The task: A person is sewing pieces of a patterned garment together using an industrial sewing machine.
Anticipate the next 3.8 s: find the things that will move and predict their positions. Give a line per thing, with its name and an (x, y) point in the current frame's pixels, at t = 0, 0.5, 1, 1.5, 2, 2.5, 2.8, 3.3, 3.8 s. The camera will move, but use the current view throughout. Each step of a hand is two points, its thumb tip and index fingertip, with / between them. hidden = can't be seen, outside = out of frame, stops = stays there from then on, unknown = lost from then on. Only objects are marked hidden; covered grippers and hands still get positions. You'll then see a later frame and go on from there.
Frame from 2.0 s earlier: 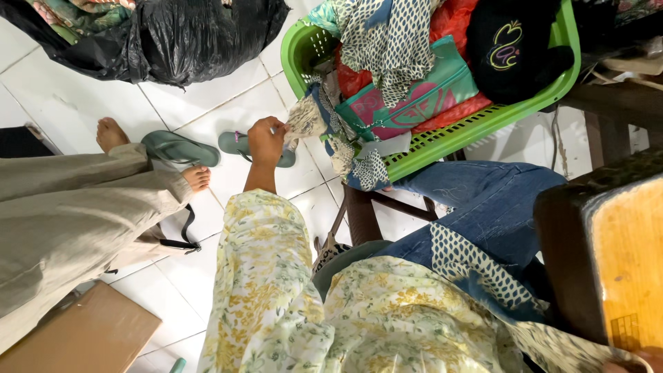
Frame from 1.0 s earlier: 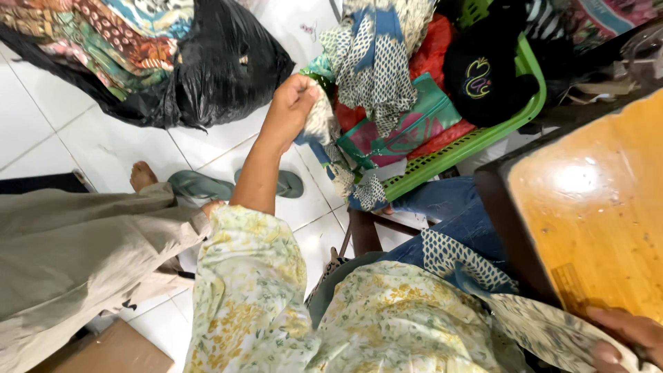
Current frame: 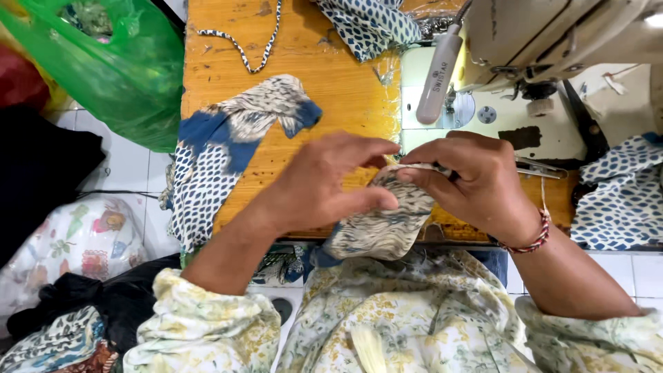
large blue and cream patterned fabric panel: (381, 223) (401, 234) (422, 232) (446, 257) (491, 201) (367, 284) (385, 193) (366, 165) (370, 157)
left hand: (397, 208)/(400, 150) (352, 177)/(351, 176) (358, 149)/(374, 147) (419, 210)/(412, 146) (323, 167)/(336, 158) (313, 114)/(254, 110) (365, 93)/(383, 80) (397, 207)/(405, 199) (433, 210)/(454, 158)
right hand: (400, 174)/(405, 162) (441, 214)/(427, 197) (437, 213)/(437, 205) (419, 195)/(425, 189) (561, 76)/(545, 60) (491, 321)/(457, 327) (471, 219)/(467, 202) (441, 123)/(438, 102) (459, 120)/(462, 94)

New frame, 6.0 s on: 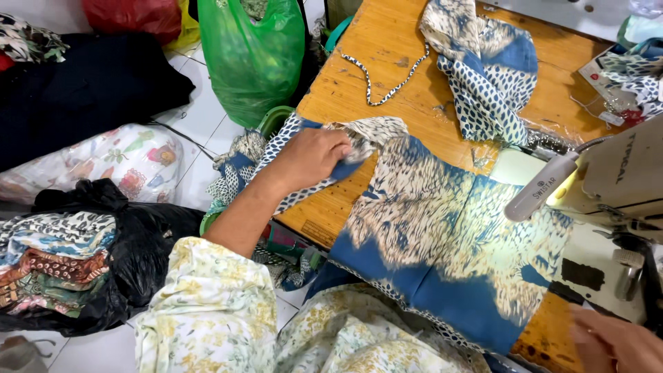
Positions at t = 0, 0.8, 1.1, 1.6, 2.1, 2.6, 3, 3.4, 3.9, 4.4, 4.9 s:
narrow blue and cream patterned fabric piece: (321, 155) (323, 167) (325, 157) (336, 140) (353, 138) (349, 133) (302, 125) (364, 167) (447, 316) (459, 349) (428, 287)
left hand: (345, 149)/(341, 153) (349, 126)/(335, 126) (353, 111)/(348, 117) (338, 72)/(340, 77) (338, 81)/(339, 73) (334, 84)/(327, 82) (310, 58)/(295, 68) (376, 184)/(372, 150) (417, 320)/(430, 281) (397, 354)/(379, 327) (459, 220)/(456, 214)

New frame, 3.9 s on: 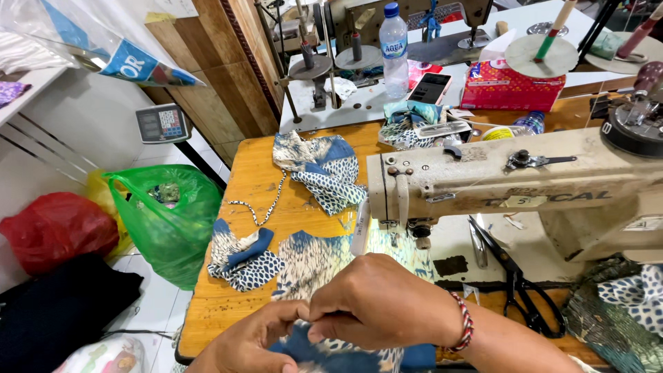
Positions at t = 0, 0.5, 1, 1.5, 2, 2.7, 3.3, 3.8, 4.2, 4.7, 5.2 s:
large blue and cream patterned fabric panel: (326, 264) (326, 264) (326, 264) (326, 264) (326, 264) (326, 264) (326, 264) (326, 264) (328, 247) (340, 259) (340, 250)
narrow blue and cream patterned fabric piece: (331, 350) (351, 372) (333, 336) (324, 325) (330, 308) (349, 286) (359, 301) (370, 305) (377, 311) (381, 314) (387, 306)
left hand: (291, 363)/(305, 329) outside (317, 275)/(317, 272) (320, 295)/(320, 295) (328, 287)/(329, 278) (345, 240)/(355, 224) (351, 253)/(359, 239) (360, 246)/(368, 234) (385, 256)/(372, 250) (389, 256)/(377, 255) (384, 252)/(381, 250)
right hand: (307, 332)/(329, 332) (370, 338)/(382, 344) (373, 365)/(371, 357) (355, 341)/(350, 324) (352, 309)/(351, 305) (369, 301)/(359, 289) (373, 323)/(365, 311) (383, 343)/(376, 323) (395, 354)/(389, 324) (398, 351)/(392, 317) (412, 282)/(401, 263)

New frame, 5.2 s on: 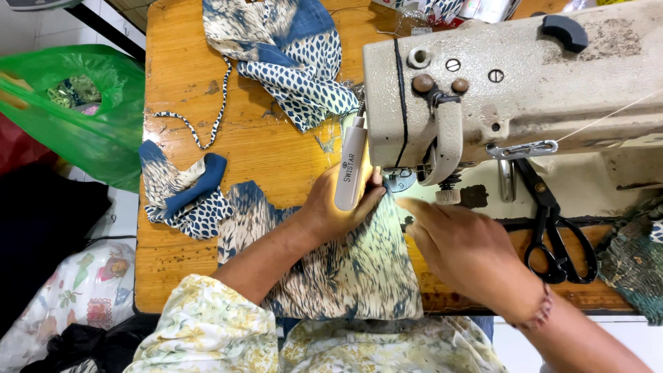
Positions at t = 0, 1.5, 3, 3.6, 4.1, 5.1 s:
large blue and cream patterned fabric panel: (316, 269) (301, 248) (306, 252) (301, 254) (302, 255) (295, 237)
narrow blue and cream patterned fabric piece: (383, 259) (377, 247) (373, 259) (363, 262) (366, 266) (374, 246)
left hand: (381, 188)/(376, 186) (393, 256)/(392, 190) (387, 246)/(388, 180) (374, 251)/(379, 187) (379, 255)/(384, 187) (345, 309)/(346, 286)
right hand: (417, 229)/(403, 200) (461, 140)/(455, 135) (432, 195)/(410, 177) (482, 217)/(475, 196) (650, 225)/(650, 196) (393, 327)/(400, 333)

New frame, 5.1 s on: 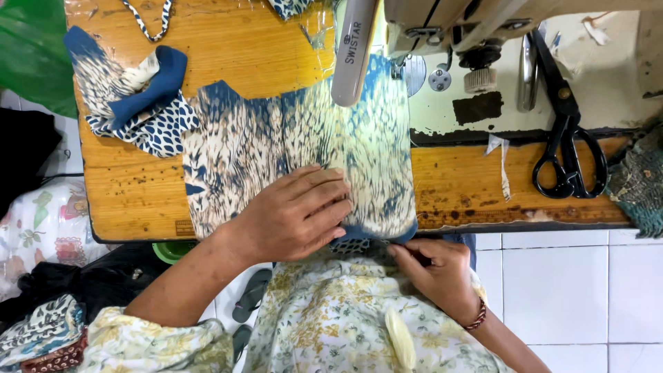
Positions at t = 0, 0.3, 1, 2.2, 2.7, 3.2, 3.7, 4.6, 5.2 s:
large blue and cream patterned fabric panel: (285, 161) (287, 164) (287, 166) (281, 163) (278, 153) (283, 166) (298, 168) (307, 141) (278, 160)
narrow blue and cream patterned fabric piece: (378, 166) (387, 184) (375, 161) (371, 162) (363, 164) (356, 166) (354, 163) (349, 137) (349, 152)
metal thread snips: (528, 75) (528, 75) (528, 75) (528, 75) (528, 75) hidden hidden outside hidden
left hand: (348, 231)/(348, 207) (343, 233)/(350, 208) (380, 192)/(381, 187) (344, 217)/(401, 197) (348, 185)/(400, 160) (322, 129)/(314, 131) (369, 38)/(376, 5) outside (316, 133)/(318, 111)
right hand: (393, 251)/(399, 257) (421, 272)/(422, 269) (406, 242)/(394, 212) (427, 215)/(405, 197) (425, 173)/(402, 158) (484, 124)/(504, 113) (528, 85)/(537, 85) (409, 10)/outside (452, 206)/(447, 185)

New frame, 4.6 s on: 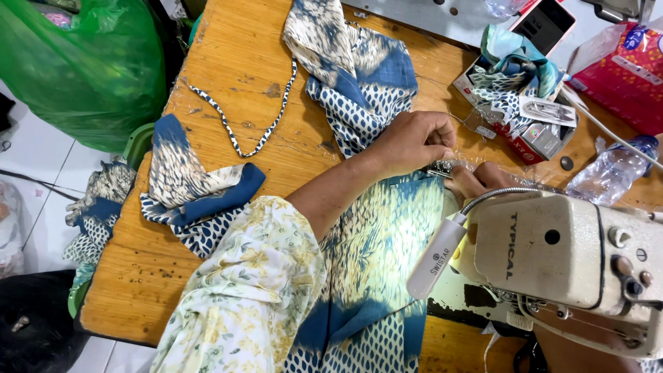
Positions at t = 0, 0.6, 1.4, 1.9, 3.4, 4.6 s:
large blue and cream patterned fabric panel: (342, 269) (326, 293) (323, 299) (331, 300) (360, 346) (345, 352)
narrow blue and cream patterned fabric piece: (381, 280) (390, 305) (385, 323) (393, 322) (418, 367) outside
left hand: (450, 154)/(449, 147) (366, 279)/(375, 263) outside outside outside outside/(408, 371)
right hand: (453, 203)/(454, 183) outside/(459, 355) outside outside outside outside

